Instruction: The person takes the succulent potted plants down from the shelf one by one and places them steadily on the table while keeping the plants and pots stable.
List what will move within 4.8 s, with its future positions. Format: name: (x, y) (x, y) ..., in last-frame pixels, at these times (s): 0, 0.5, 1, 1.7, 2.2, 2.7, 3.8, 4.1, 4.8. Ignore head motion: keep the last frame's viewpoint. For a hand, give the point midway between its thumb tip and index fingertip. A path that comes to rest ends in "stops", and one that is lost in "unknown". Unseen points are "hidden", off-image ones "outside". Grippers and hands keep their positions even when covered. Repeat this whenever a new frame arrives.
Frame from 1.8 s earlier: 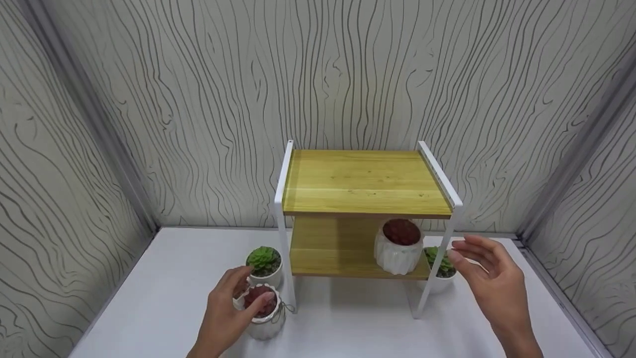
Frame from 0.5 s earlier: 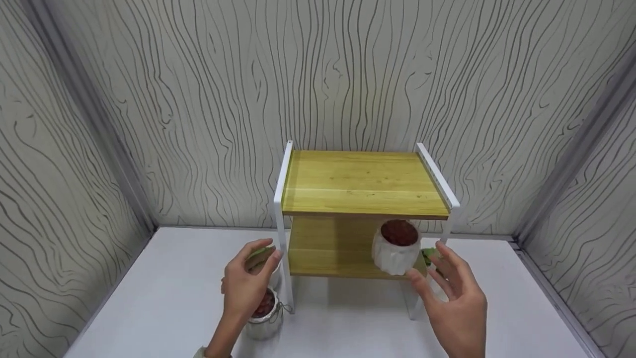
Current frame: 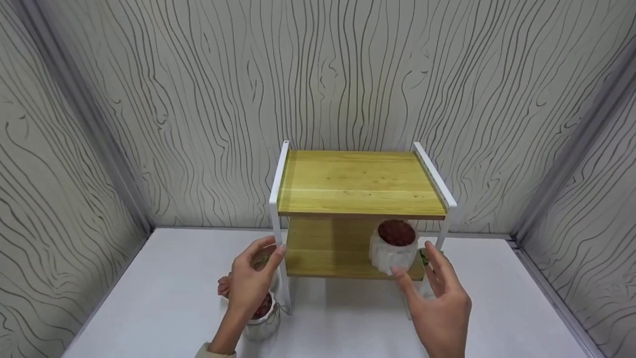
right hand: (418, 261) (401, 261) (398, 262) (399, 256) (407, 251) (405, 247) (401, 247) (396, 248) (390, 252)

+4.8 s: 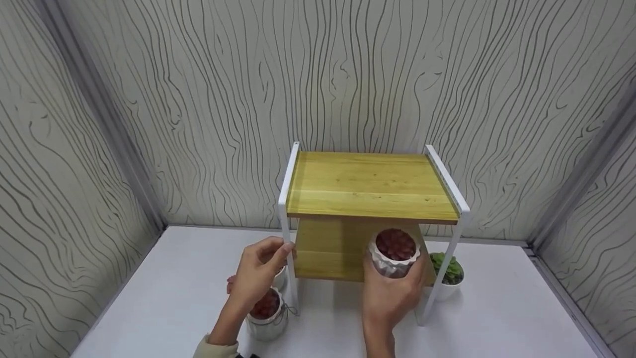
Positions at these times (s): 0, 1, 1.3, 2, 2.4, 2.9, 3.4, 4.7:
white ribbed pot with red succulent: (394, 256) (396, 266) (402, 269) (421, 280) (434, 290) (445, 304) (460, 317) (487, 324)
right hand: (400, 256) (404, 268) (410, 273) (431, 283) (440, 295) (450, 307) (463, 318) (494, 327)

